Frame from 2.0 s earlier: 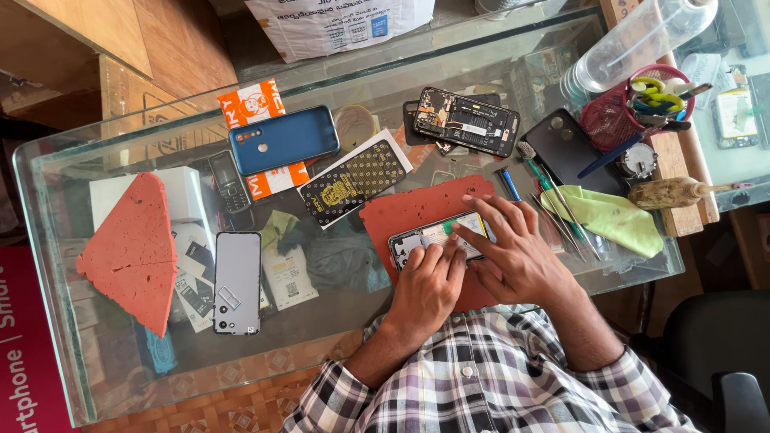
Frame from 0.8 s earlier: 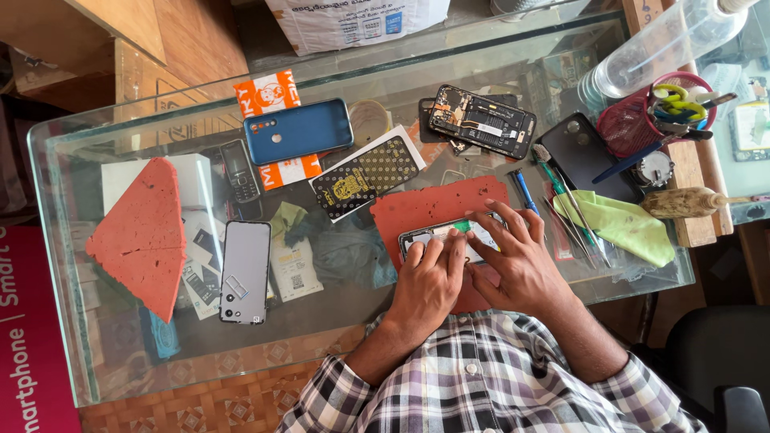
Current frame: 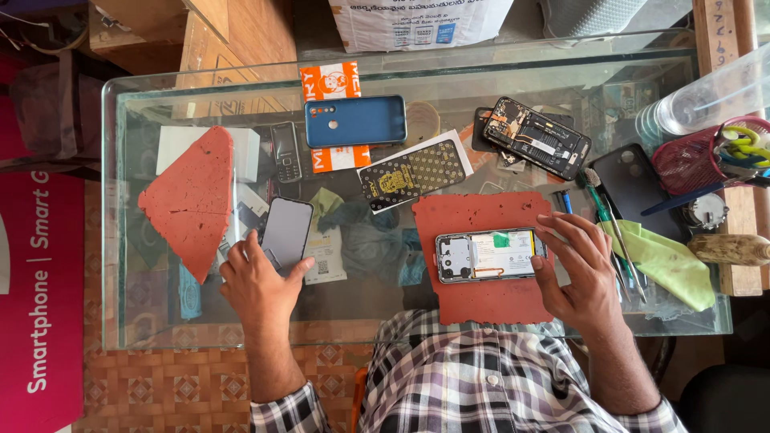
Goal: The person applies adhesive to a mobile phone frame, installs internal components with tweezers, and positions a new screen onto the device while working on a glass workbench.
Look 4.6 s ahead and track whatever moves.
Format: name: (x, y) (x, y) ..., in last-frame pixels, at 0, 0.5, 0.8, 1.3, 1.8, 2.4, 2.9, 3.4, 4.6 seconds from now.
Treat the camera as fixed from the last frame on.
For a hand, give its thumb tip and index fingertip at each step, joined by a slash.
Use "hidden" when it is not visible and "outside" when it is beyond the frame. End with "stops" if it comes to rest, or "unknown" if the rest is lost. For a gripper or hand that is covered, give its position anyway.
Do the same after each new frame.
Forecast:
gray phone back cover: (283, 245) (291, 222) (284, 213) (254, 195) (276, 207) (289, 221) (409, 266) (427, 272) (432, 281)
opened phone with white battery: (486, 256) (486, 256) (495, 256) (488, 247) (486, 247) (475, 235) (476, 220) (471, 205) (469, 201)
thin metal blade tool: (626, 253) (626, 253) (626, 253) (626, 253) (626, 253) (626, 253) (626, 253) (626, 253) (630, 232)
small SIM card tray: (272, 257) (273, 242) (273, 232) (274, 216) (296, 222) (331, 232) stops
left hand: (310, 260)/(250, 232) (312, 234)/(268, 205) (304, 216)/(260, 193) (248, 206)/(237, 198) (290, 213)/(249, 197) (290, 248)/(284, 222) (400, 282)/(408, 264) (416, 285)/(425, 266) (439, 305)/(422, 281)
right hand: (536, 257)/(539, 231) (526, 286)/(549, 215) (531, 291)/(562, 204) (521, 276)/(556, 205) (518, 276)/(549, 203) (503, 264)/(535, 201) (494, 254)/(536, 173) (486, 237)/(529, 163) (645, 226)/(644, 214)

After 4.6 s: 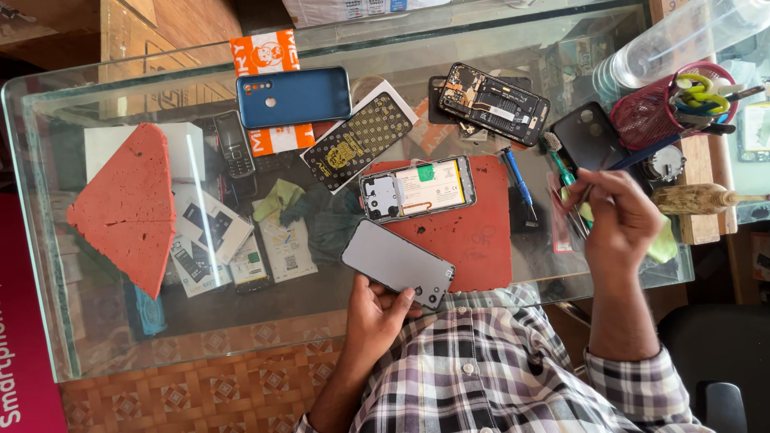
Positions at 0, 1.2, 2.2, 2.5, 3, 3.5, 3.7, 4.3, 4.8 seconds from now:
thin metal blade tool: (586, 196) (492, 236) (525, 270) (529, 268) (528, 263) (556, 209) (566, 202) (573, 264) (525, 279)
left hand: (408, 287)/(389, 265) (379, 227)/(361, 212) (433, 313)/(411, 254) (437, 295)/(429, 277) (448, 286)/(439, 270) (461, 297)/(449, 282) (462, 293)/(454, 276) (461, 290)/(451, 276) (465, 303)/(454, 277)
right hand: (600, 188)/(599, 177) (467, 212)/(486, 191) (500, 242)/(500, 224) (501, 241)/(499, 229) (503, 243)/(490, 245) (572, 209)/(557, 207) (578, 207)/(560, 203) (550, 230)/(529, 230) (488, 257)/(478, 243)

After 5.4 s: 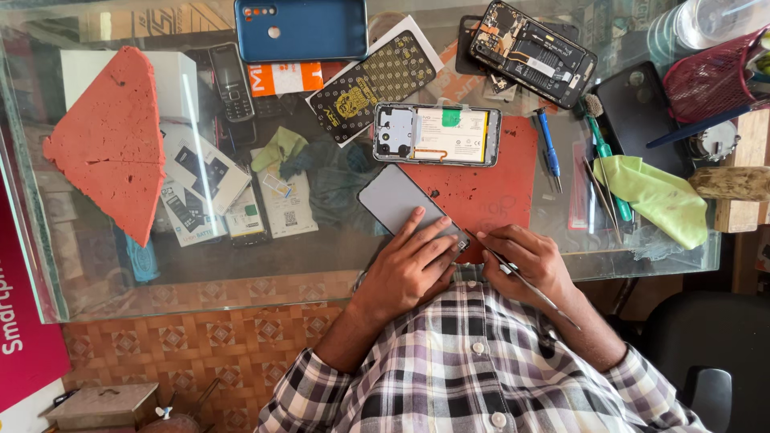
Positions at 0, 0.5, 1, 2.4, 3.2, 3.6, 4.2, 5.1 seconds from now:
gray phone back cover: (413, 213) (413, 213) (414, 213) (444, 221) (443, 211) stops
opened phone with white battery: (436, 135) (439, 134) (441, 133) (409, 127) stops
thin metal blade tool: (525, 281) (516, 161) (461, 139) (465, 137) (540, 301) (533, 300) stops
left hand: (453, 270)/(454, 248) (450, 269)/(450, 257) (451, 270)/(450, 256) (475, 283)/(472, 265) (475, 262)/(480, 239) stops
right hand: (490, 251)/(482, 235) (467, 185)/(494, 109) (446, 171)/(447, 94) (442, 141)/(443, 83) (505, 259)/(503, 245) (502, 259)/(498, 243) (502, 257)/(498, 245) (499, 251)/(498, 242)

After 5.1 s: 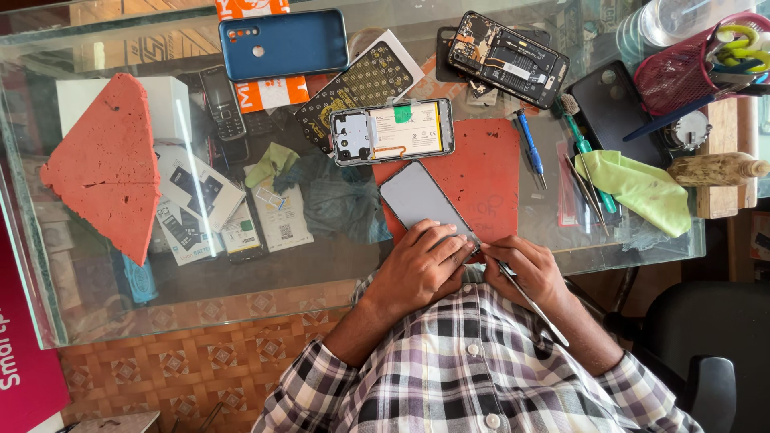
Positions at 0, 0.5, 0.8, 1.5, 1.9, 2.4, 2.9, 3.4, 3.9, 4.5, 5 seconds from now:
thin metal blade tool: (525, 296) (525, 295) (518, 290) (519, 295) (518, 290) (514, 285) (512, 283) (519, 275) (511, 289) (507, 289) (505, 286)
left hand: (464, 267)/(470, 241) (465, 268)/(469, 241) (465, 267)/(468, 241) (463, 269)/(466, 242) (463, 269)/(464, 243) (460, 267)/(464, 243) (460, 268)/(461, 247) (460, 265)/(454, 237) stops
right hand: (488, 254)/(485, 244) (486, 252)/(484, 243) (484, 252)/(482, 242) (482, 252)/(479, 244) (479, 250)/(475, 241) (478, 248)/(473, 239) (476, 247)/(469, 236) (485, 248)/(485, 238) (474, 255)/(473, 242) stops

